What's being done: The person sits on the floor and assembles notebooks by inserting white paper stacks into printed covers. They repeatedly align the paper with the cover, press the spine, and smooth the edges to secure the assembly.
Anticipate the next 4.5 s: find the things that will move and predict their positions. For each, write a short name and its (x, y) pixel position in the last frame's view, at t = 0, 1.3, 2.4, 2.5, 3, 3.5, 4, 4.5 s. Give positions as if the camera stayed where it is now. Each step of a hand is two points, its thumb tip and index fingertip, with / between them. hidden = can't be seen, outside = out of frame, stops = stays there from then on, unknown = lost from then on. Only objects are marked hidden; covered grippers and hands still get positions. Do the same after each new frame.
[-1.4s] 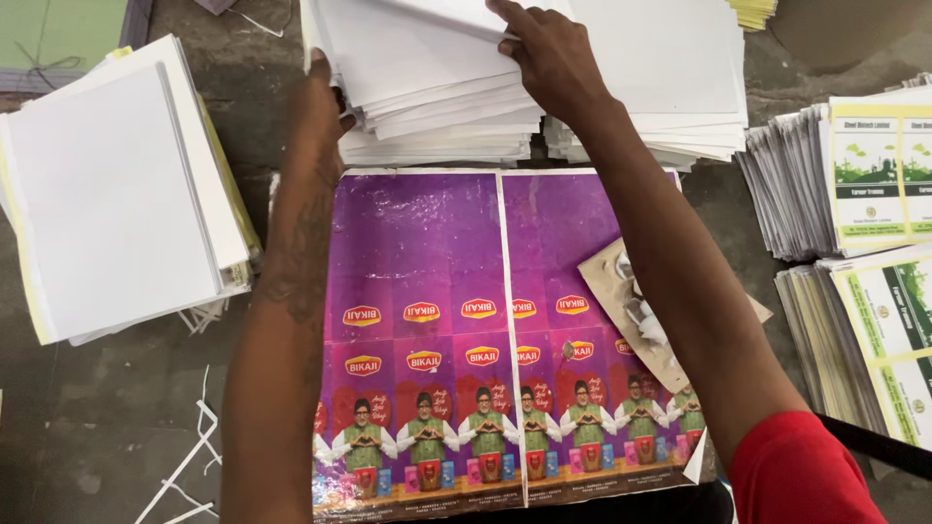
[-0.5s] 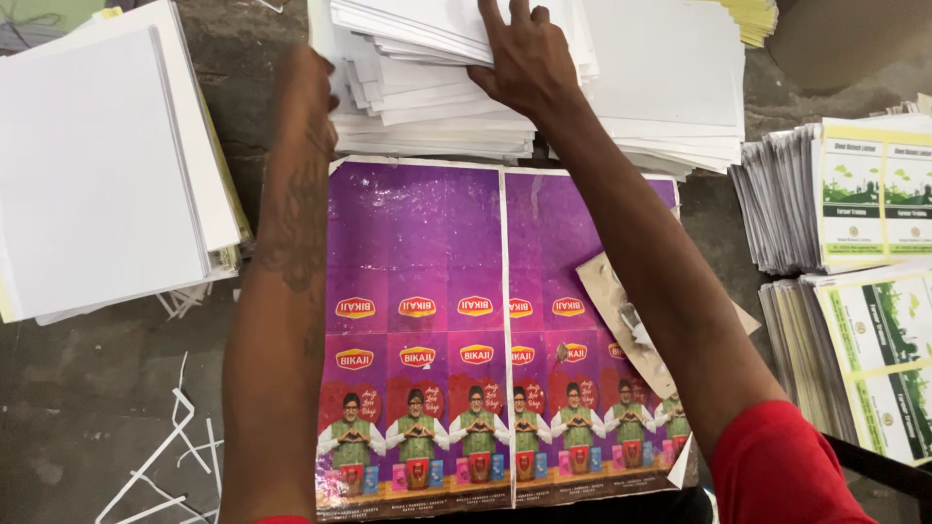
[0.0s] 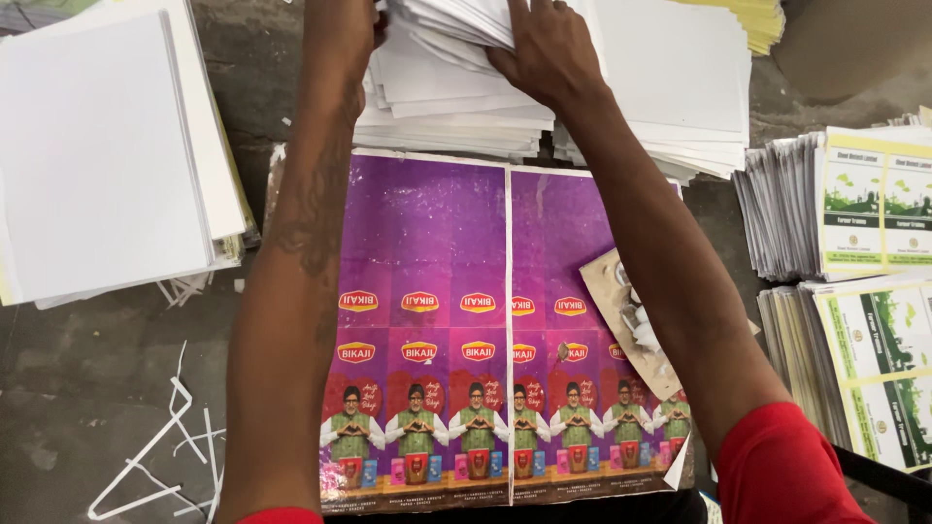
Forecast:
stack of white sheets with printed covers: (459, 20) (459, 6) (468, 5) (466, 13) outside (341, 296) outside outside
left hand: outside (394, 48)/(392, 43) outside outside outside (225, 409)/(186, 320) outside outside
right hand: (489, 49)/outside (490, 50)/outside (482, 81)/outside (482, 81)/outside (508, 40)/outside (557, 309)/(494, 276) outside outside

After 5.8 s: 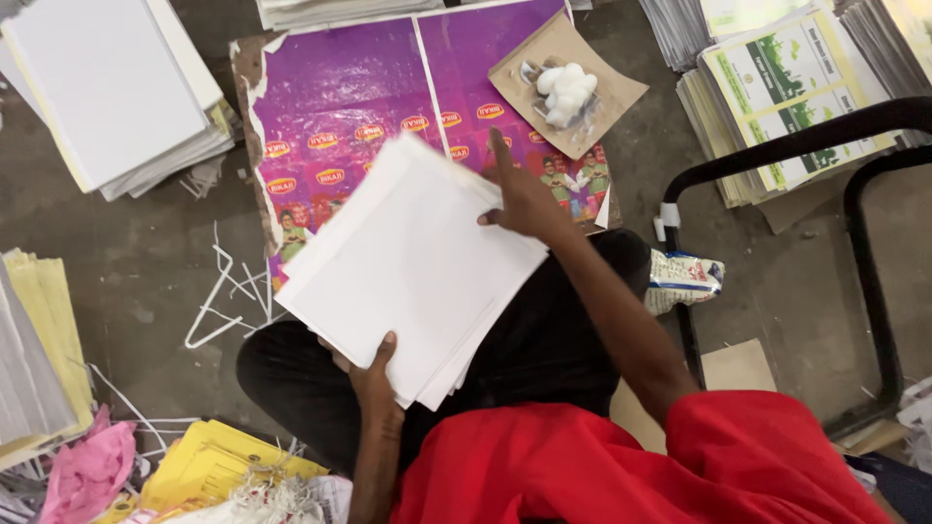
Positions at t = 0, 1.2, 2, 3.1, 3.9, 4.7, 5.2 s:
stack of white sheets with printed covers: (415, 269) (422, 271) (426, 267) (405, 267) (408, 297) (444, 259) (442, 266)
left hand: (394, 334)/(332, 336) (420, 347)/(409, 337) (356, 273)/(336, 263) (415, 317)/(408, 295) (256, 291)/(140, 275) (371, 303)/(356, 287) (377, 307)/(363, 292)
right hand: (475, 225)/(495, 130) (472, 263)/(500, 177) (473, 261)/(493, 171) (472, 261)/(515, 177) (508, 262)/(605, 179) (495, 306)/(571, 258) (524, 288)/(571, 257)

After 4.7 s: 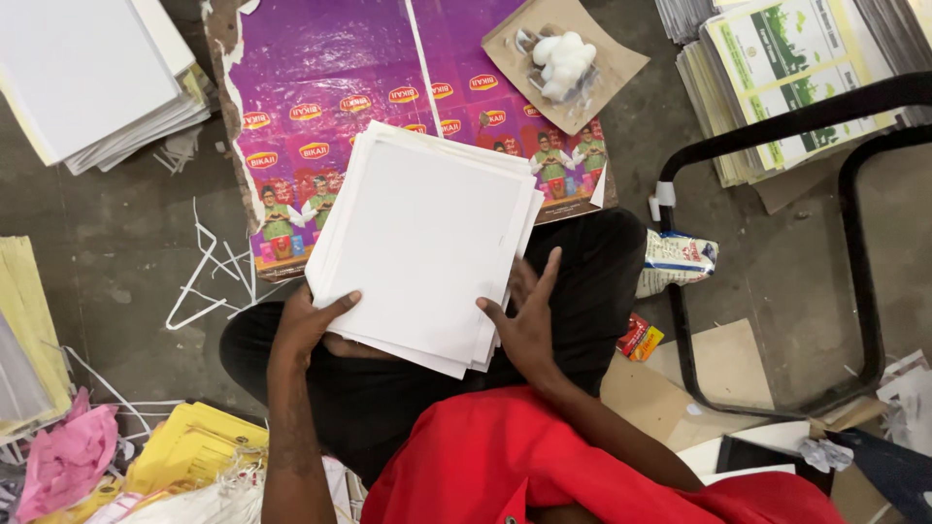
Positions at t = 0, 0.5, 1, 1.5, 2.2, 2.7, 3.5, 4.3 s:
stack of white sheets with printed covers: (430, 247) (428, 255) (423, 273) (391, 238) (460, 268) (432, 251) (393, 133) (377, 105)
left hand: (354, 294)/(339, 277) (361, 298)/(346, 282) (370, 351)/(375, 332) (418, 319)/(428, 314) (322, 297)/(353, 294) (380, 302)/(362, 298) (336, 158)/(314, 141) (318, 160)/(299, 139)
right hand: (482, 295)/(560, 245) (512, 277)/(560, 244) (484, 272)/(533, 212) (521, 213)/(595, 169) (536, 266)/(533, 240) (515, 259)/(531, 212) (474, 134)/(486, 93) (486, 125)/(487, 103)

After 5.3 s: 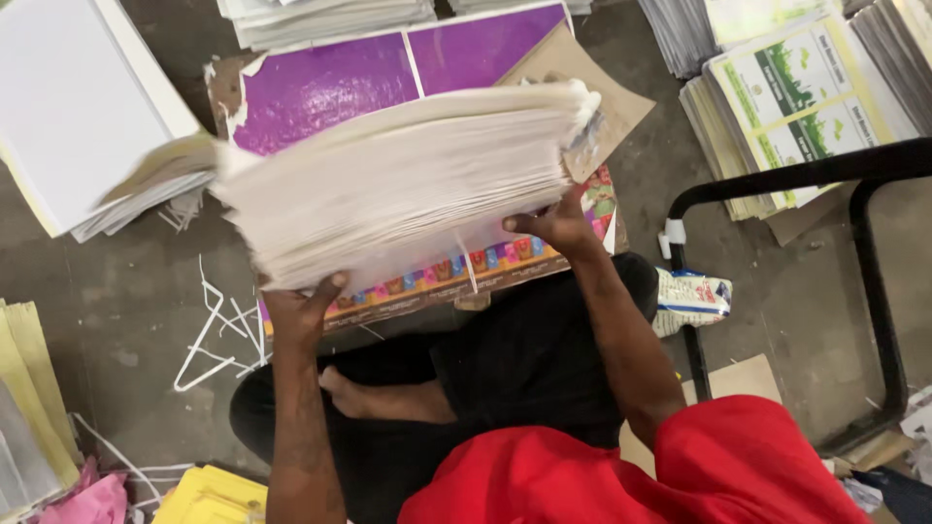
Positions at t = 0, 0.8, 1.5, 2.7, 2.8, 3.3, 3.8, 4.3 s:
stack of white sheets with printed covers: (408, 189) (420, 222) (401, 233) (396, 242) (403, 242) (418, 239) (395, 202) (403, 197)
left hand: (341, 276)/(306, 237) (355, 293)/(306, 249) (353, 288)/(300, 242) (350, 284)/(316, 250) (352, 282)/(316, 249) (348, 291)/(288, 237) (334, 233)/(286, 204) (338, 260)/(290, 232)
right hand: (509, 219)/(526, 157) (531, 226)/(525, 134) (375, 324)/(356, 181) (443, 289)/(393, 134) (482, 284)/(439, 128) (533, 246)/(539, 98) (477, 180)/(491, 136) (494, 203)/(501, 143)

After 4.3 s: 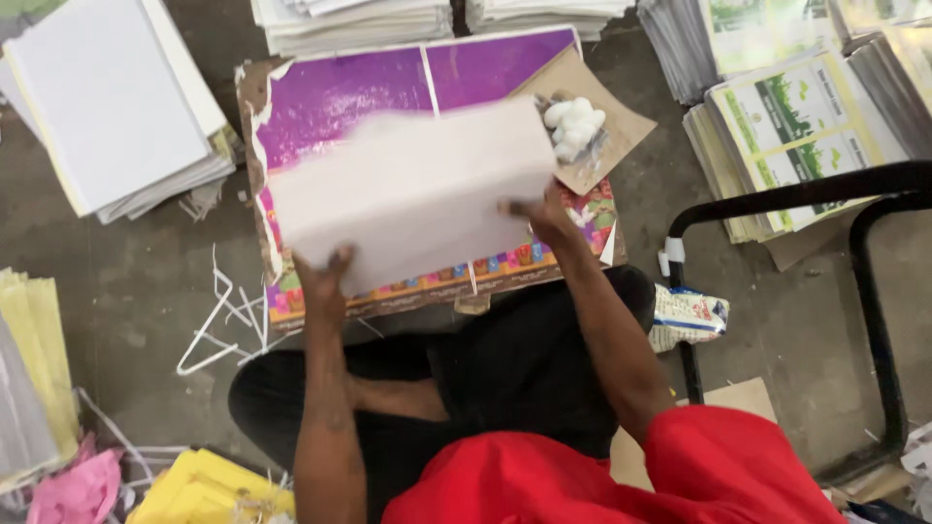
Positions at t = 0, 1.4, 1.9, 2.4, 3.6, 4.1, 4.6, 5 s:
stack of white sheets with printed covers: (415, 196) (432, 217) (421, 209) (434, 233) (437, 214) (437, 211) (437, 215) (457, 212)
left hand: (348, 251)/(304, 222) (351, 275)/(324, 241) (352, 263)/(317, 233) (367, 281)/(322, 237) (308, 277)/(318, 242) (323, 263)/(317, 238) (280, 239)/(301, 210) (386, 259)/(348, 203)
right hand: (502, 208)/(512, 152) (512, 235)/(529, 177) (507, 221)/(520, 170) (506, 241)/(523, 183) (525, 232)/(533, 191) (525, 221)/(529, 195) (518, 221)/(526, 188) (519, 222)/(531, 187)

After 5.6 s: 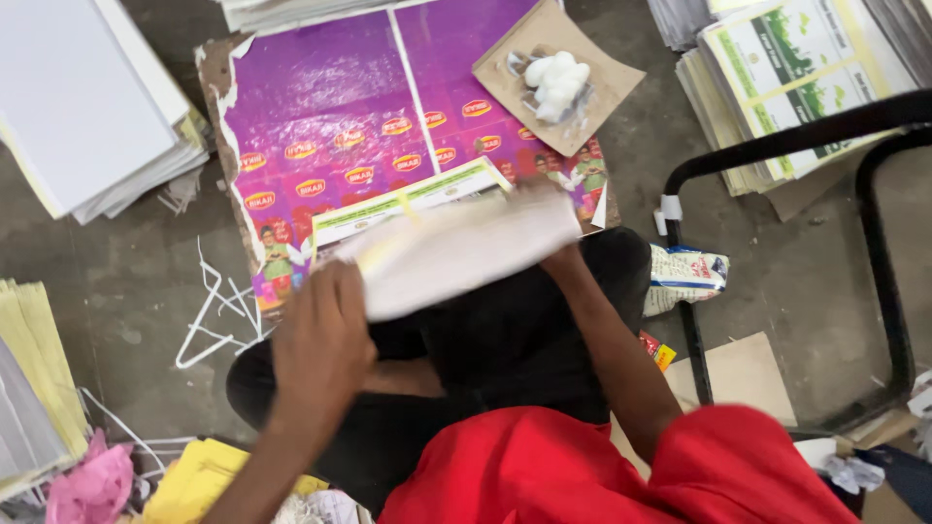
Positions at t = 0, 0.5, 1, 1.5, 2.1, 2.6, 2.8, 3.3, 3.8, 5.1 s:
stack of white sheets with printed covers: (444, 245) (454, 245) (438, 170) (402, 248) (405, 282) (421, 293) (415, 294) (406, 306) (411, 310) (402, 207)
left hand: (347, 315)/(347, 271) (364, 328)/(359, 261) (370, 231)/(333, 184) (369, 299)/(350, 289) (387, 344)/(361, 328) (372, 305)/(363, 295) (364, 310)/(359, 296) (356, 326)/(348, 308) (359, 333)/(350, 314) (347, 263)/(276, 198)
right hand: (516, 205)/(516, 189) (528, 216)/(543, 187) (489, 154)/(494, 114) (452, 248)/(473, 174) (467, 298)/(481, 269) (479, 293)/(490, 268) (499, 273)/(478, 271) (493, 281)/(493, 236) (494, 299)/(506, 245) (474, 219)/(482, 135)

